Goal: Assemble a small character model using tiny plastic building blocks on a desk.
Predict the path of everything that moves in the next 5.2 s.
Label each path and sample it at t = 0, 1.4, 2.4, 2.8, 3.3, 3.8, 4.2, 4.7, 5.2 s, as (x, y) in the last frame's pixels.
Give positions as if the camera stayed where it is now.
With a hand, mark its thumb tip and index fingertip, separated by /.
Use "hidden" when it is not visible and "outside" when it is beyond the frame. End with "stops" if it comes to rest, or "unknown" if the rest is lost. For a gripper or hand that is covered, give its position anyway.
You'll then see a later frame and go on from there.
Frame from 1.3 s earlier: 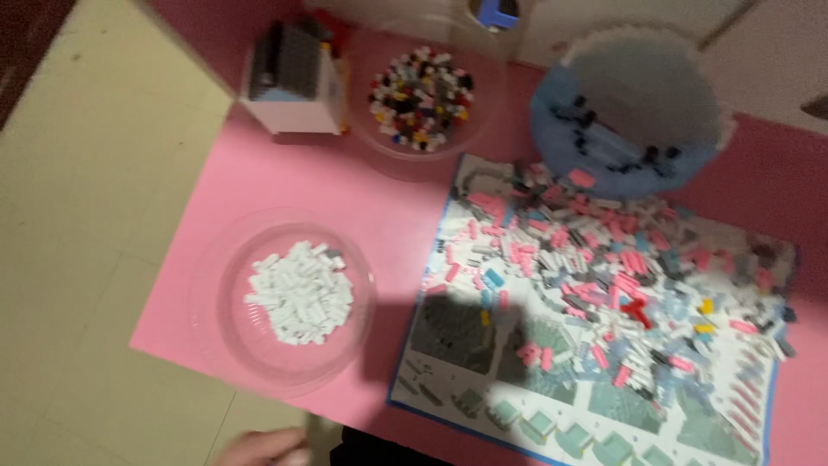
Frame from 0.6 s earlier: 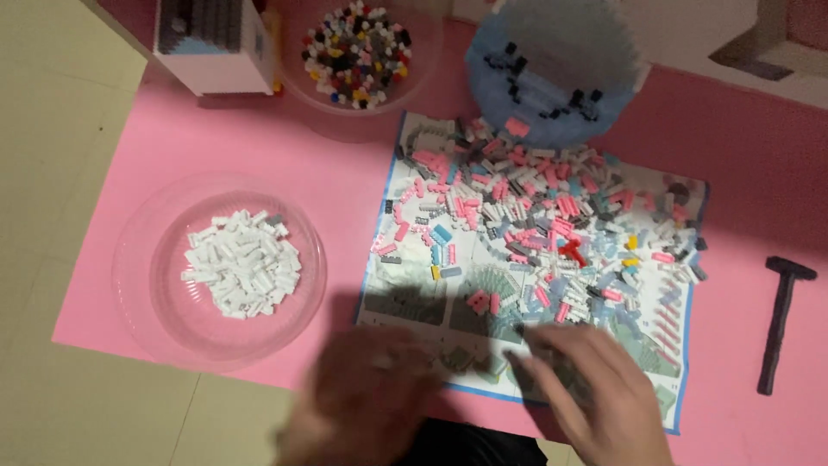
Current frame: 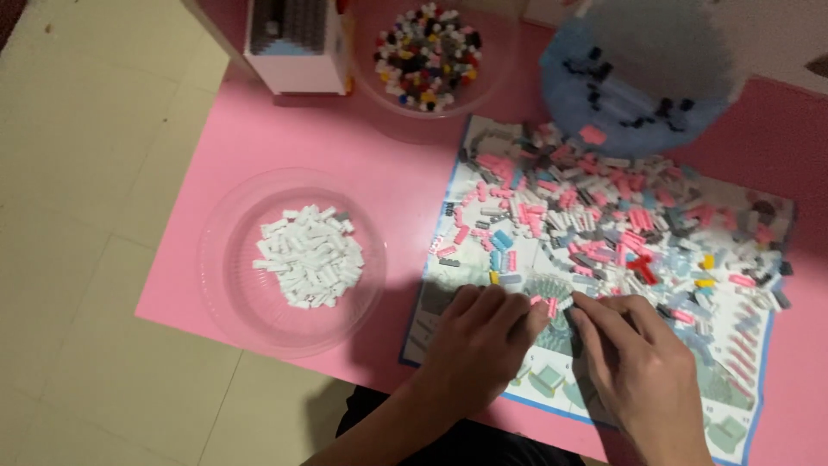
pile of mixed pink, white and grey bricks: (602, 227) (602, 227) (602, 227) (602, 227) (599, 217) (602, 214) (617, 223) (633, 238) (642, 248)
left hand: (531, 330)/(538, 304) (371, 227)/(367, 211) (544, 300)/(540, 294) (503, 308)/(530, 312) (349, 286)/(368, 285) (385, 221)/(379, 213) (608, 240)/(589, 177) (621, 248)/(605, 185) (597, 271)/(596, 220)
right hand: (578, 324)/(580, 303) (571, 319)/(578, 301) (576, 348)/(575, 313) (599, 349)/(600, 328) (701, 264)/(704, 223) (588, 277)/(612, 205) (607, 278)/(627, 205) (635, 266)/(645, 201) (673, 259)/(694, 222)

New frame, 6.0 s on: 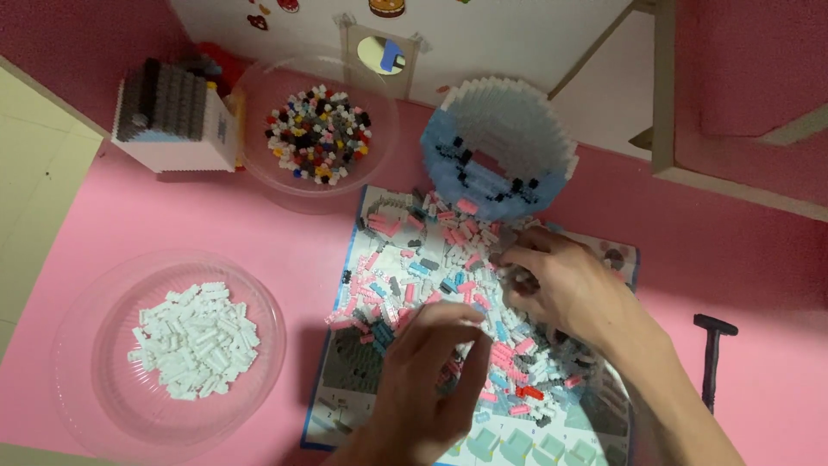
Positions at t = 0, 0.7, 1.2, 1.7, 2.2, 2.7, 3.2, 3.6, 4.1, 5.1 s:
handful of white bricks: hidden (479, 275) (417, 311) (446, 311) (444, 323) (393, 306) (440, 310) (491, 299) (474, 326) (474, 375)
left hand: (489, 353)/(484, 341) (473, 248)/(498, 234) (432, 286)/(454, 261) (492, 314)/(493, 284) (467, 290)/(475, 282) (388, 268)/(409, 266) (444, 270)/(458, 279) (499, 293)/(519, 272) (475, 297)/(479, 296) (469, 330)/(489, 333)
right hand: (518, 294)/(510, 263) (517, 291)/(505, 237) (515, 282)/(505, 250) (529, 316)/(529, 281) (567, 283)/(579, 257) (534, 284)/(527, 255) (550, 290)/(551, 266) (582, 322)/(598, 272) (554, 311)/(557, 293) (532, 370)/(520, 325)

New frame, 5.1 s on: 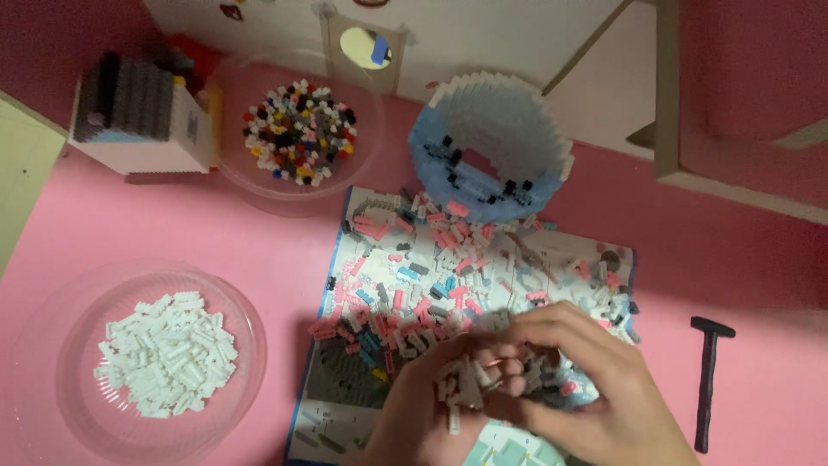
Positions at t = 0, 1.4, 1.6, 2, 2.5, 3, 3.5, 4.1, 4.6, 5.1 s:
handful of white bricks: (464, 386) (430, 403) (440, 391) (470, 334) (471, 312) (480, 319) (381, 375) (389, 396) (407, 370) (467, 321)
left hand: (459, 338)/(480, 341) (431, 355)/(447, 364) (445, 352)/(469, 355) (468, 295)/(509, 298) (491, 294)/(511, 262) (501, 313)/(525, 272) (376, 330)/(407, 319) (386, 353)/(409, 352) (402, 326)/(428, 326) (482, 314)/(498, 276)
right hand: (525, 383)/(513, 335) (515, 274)/(513, 255) (557, 280)/(557, 263) (534, 326)/(533, 289) (519, 354)/(519, 281) (499, 345)/(510, 316) (526, 352)/(528, 319) (505, 328)/(507, 285) (506, 309)/(500, 270) (512, 343)/(498, 307)

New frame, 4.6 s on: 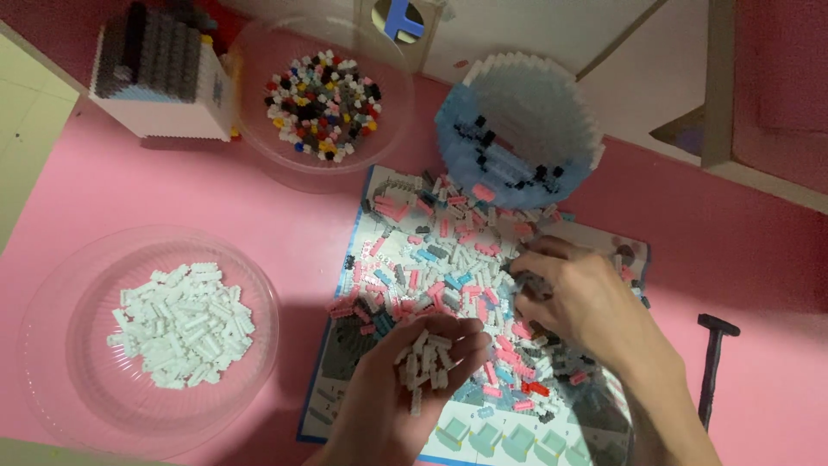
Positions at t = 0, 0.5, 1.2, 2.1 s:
handful of white bricks: (426, 364) (493, 317) (516, 297) (381, 352)
left hand: (422, 319)/(448, 320) (510, 311)/(525, 273) (512, 276)/(548, 245) (362, 306)/(390, 298)
right hand: (525, 307)/(521, 267) (542, 341)/(528, 305) (498, 348)/(502, 326) (444, 114)/(439, 79)

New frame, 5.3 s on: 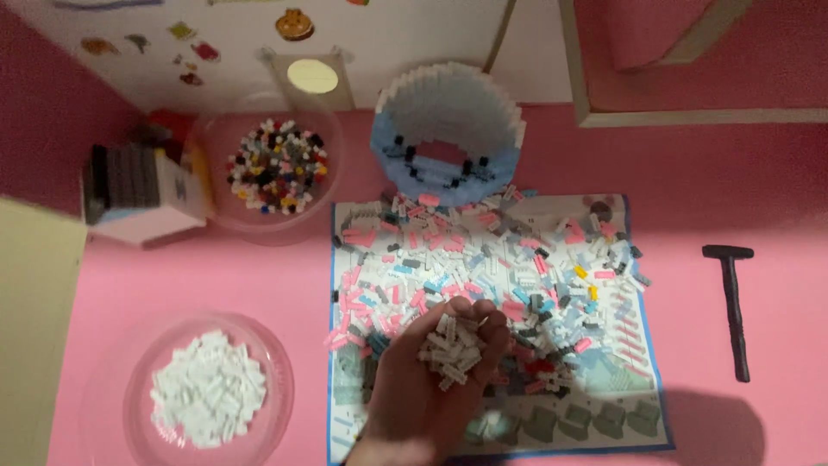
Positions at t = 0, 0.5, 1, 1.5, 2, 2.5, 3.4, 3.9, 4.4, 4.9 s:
handful of white bricks: (452, 349) (456, 353) (418, 367) (381, 380) (402, 375) (445, 370) (435, 364) (439, 371) stops
left hand: (445, 309)/(461, 315) (446, 304)/(463, 312) (401, 328)/(426, 319) (359, 340)/(383, 331) (384, 337)/(410, 329) (432, 326)/(447, 330) (425, 325)/(435, 322) (426, 325)/(443, 322) (426, 332)/(439, 327) (425, 333)/(438, 325)

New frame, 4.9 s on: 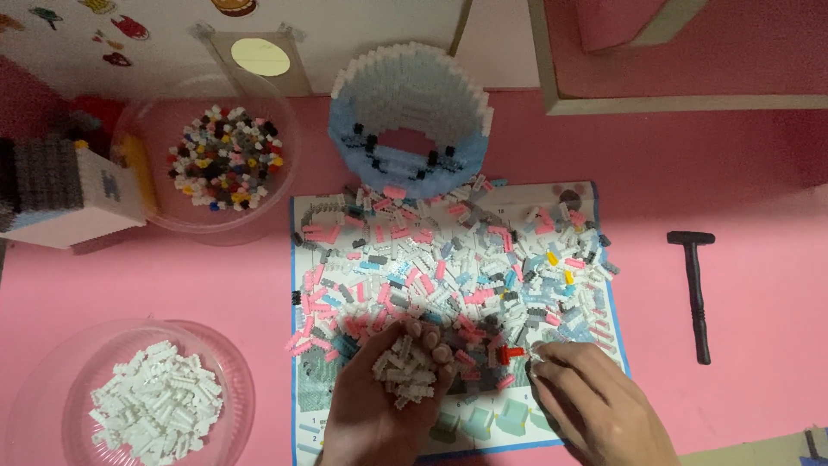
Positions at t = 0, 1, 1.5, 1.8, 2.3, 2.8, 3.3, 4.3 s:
handful of white bricks: (406, 370) (453, 374) (438, 373) (435, 373) (437, 373) (433, 369) (483, 382) (68, 448)
left hand: (392, 329)/(405, 319) (447, 339)/(466, 329) (428, 339)/(448, 333) (426, 338)/(441, 333) (429, 337)/(442, 333) (417, 330)/(435, 326) (490, 359)/(504, 353) (58, 415)/(54, 413)
right hand: (533, 389)/(539, 372) (504, 403)/(500, 367) (592, 337)/(581, 290) (592, 330)/(576, 283) (586, 313)/(568, 272) (586, 307)/(562, 270) (613, 345)/(615, 324) (597, 289)/(609, 264)

